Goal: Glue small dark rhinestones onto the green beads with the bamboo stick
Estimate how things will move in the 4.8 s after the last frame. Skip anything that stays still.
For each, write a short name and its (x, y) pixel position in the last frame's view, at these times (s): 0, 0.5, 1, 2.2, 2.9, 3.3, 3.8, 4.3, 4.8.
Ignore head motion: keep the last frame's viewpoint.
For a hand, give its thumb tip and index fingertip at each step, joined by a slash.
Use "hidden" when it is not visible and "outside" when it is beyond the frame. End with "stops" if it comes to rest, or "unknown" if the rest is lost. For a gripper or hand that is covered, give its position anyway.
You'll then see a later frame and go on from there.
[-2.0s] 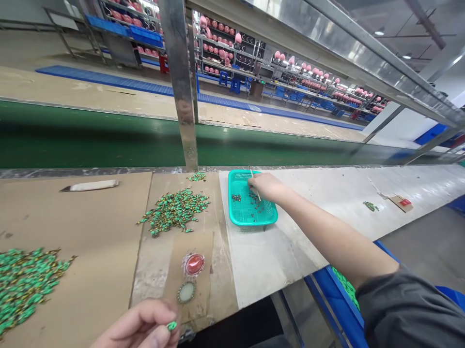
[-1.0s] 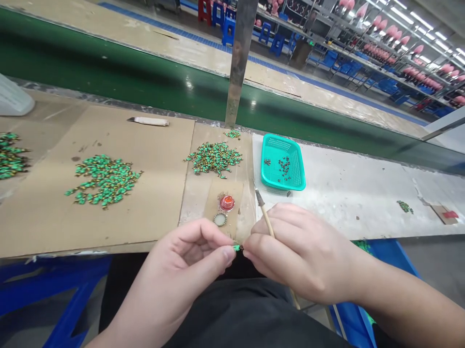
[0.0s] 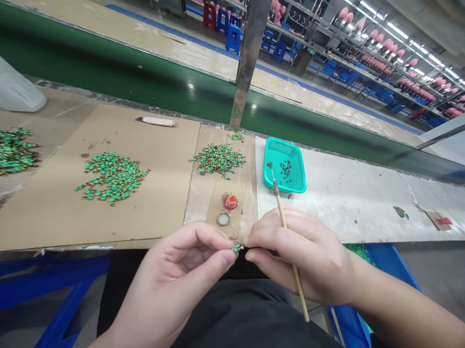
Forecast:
thin bamboo glue stick: (290, 246) (285, 255) (288, 255) (281, 242) (283, 232) (283, 232) (286, 232) (282, 206) (294, 235)
small green bead: (237, 248) (239, 254) (241, 254) (241, 244) (202, 205) (192, 196) hidden hidden hidden
small dark rhinestone: (243, 246) (244, 251) (245, 255) (244, 241) (201, 200) (189, 190) hidden hidden hidden
left hand: (240, 253)/(227, 256) (236, 253)/(229, 259) (240, 256)/(234, 262) (242, 247)/(240, 249) (213, 208)/(195, 212) (207, 196)/(183, 201) (214, 166)/(209, 169) (151, 166)/(144, 163) (155, 169)/(150, 164)
right hand: (251, 256)/(243, 253) (251, 258)/(241, 266) (252, 257)/(242, 267) (243, 241)/(243, 248) (254, 224)/(254, 233) (257, 222)/(256, 231) (261, 220)/(258, 230) (288, 218)/(274, 223) (273, 222)/(268, 227)

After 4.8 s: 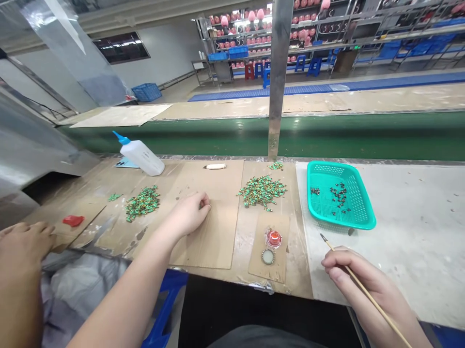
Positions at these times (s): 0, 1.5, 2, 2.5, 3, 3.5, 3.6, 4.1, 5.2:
thin bamboo glue stick: (365, 292) (307, 218) (313, 221) (319, 225) (314, 227) (315, 229) (315, 229) (322, 258) (332, 263)
small green bead: hidden hidden hidden (255, 249) (248, 248) (253, 247) (255, 247) (268, 270) (268, 277)
right hand: (329, 265)/(324, 270) (300, 210)/(301, 226) unknown

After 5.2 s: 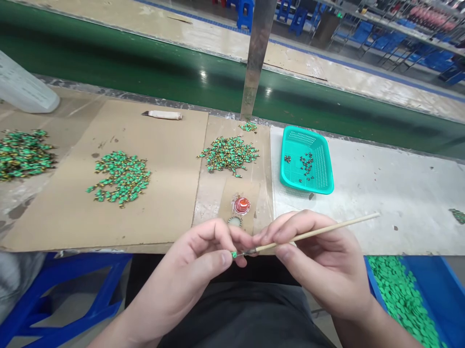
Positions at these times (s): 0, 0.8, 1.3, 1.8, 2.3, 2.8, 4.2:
thin bamboo glue stick: (311, 233) (326, 244) (325, 241) (316, 235) (313, 233) (309, 231) (336, 220)
right hand: (270, 248)/(275, 247) (267, 257)/(265, 265) (266, 258)/(267, 264) (269, 253)/(274, 258) (269, 250)/(274, 254) (268, 246)/(273, 253) (290, 229)/(299, 225)

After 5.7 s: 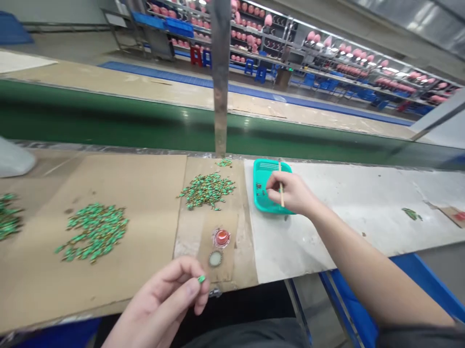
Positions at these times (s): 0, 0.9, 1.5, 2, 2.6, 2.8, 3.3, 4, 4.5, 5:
thin bamboo glue stick: (281, 186) (276, 312) (273, 323) (272, 324) (281, 327) (281, 329) (280, 328) (279, 337) outside (280, 322)
small green bead: (201, 279) (220, 324) (220, 327) (221, 325) (225, 332) (227, 338) (227, 333) (225, 347) outside (237, 341)
small dark rhinestone: hidden (227, 320) (221, 330) (224, 333) (228, 337) (227, 344) (228, 337) hidden hidden hidden
left hand: (200, 275)/(195, 289) (217, 324)/(211, 346) (222, 331)/outside (226, 319)/outside (202, 340)/outside (201, 344)/outside (205, 335)/outside (208, 345)/outside outside outside
right hand: (261, 192)/(265, 194) (221, 332)/(230, 332) (223, 330)/outside (226, 330)/(218, 347) (225, 341)/outside (225, 347)/outside (226, 340)/outside outside outside (236, 338)/(236, 345)

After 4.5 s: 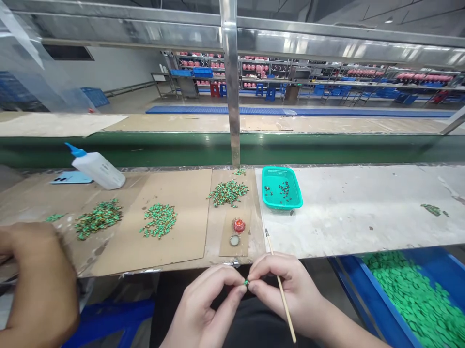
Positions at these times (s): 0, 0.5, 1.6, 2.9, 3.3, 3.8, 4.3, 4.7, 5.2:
thin bamboo glue stick: (280, 285) (277, 270) (269, 219) (266, 210) (265, 212) (266, 212) (264, 213) stops
small green bead: (246, 283) (247, 273) hidden hidden hidden hidden hidden hidden hidden
small green bead: hidden hidden hidden (218, 239) (220, 241) (224, 241) (226, 233) stops
left hand: (236, 284)/(242, 297) (241, 276)/(245, 291) (145, 233)/(139, 230) (216, 236)/(216, 243) (220, 239)/(217, 242) (224, 240)/(219, 244) (230, 232)/(222, 242) (234, 231)/(229, 240) (232, 230)/(228, 238)
right hand: (248, 284)/(249, 290) (248, 274)/(248, 280) (279, 220)/(267, 237) (253, 213)/(255, 217) (252, 213)/(257, 219) (251, 216)/(256, 219) (253, 217)/(256, 219) (248, 222)/(248, 220) (247, 231)/(245, 221)

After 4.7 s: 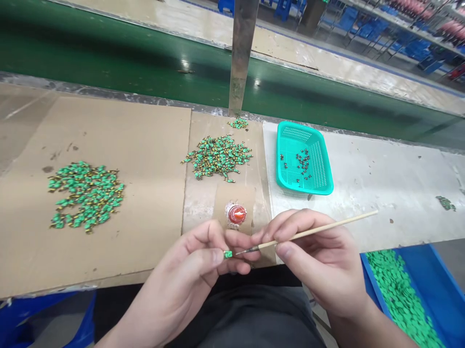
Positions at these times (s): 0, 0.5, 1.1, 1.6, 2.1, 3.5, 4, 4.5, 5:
thin bamboo glue stick: (309, 232) (313, 239) (336, 255) (330, 248) (328, 250) (362, 184) (291, 160) (335, 188) (330, 256)
small green bead: (228, 254) (229, 260) (232, 261) (232, 262) (232, 264) hidden hidden (222, 255) (266, 263)
small dark rhinestone: hidden hidden hidden hidden hidden hidden hidden (300, 184) (285, 258)
left hand: (236, 247)/(225, 261) (238, 256)/(226, 267) (238, 257)/(226, 270) (240, 255)/(230, 269) (240, 262)/(233, 268) unknown
right hand: (274, 243)/(278, 245) (267, 256)/(275, 254) (271, 264)/(267, 274) (272, 259)/(272, 264) (270, 263)/(273, 268) (330, 147)/(304, 153) (274, 167)/(277, 164) (299, 184)/(303, 190) (293, 265)/(307, 280)

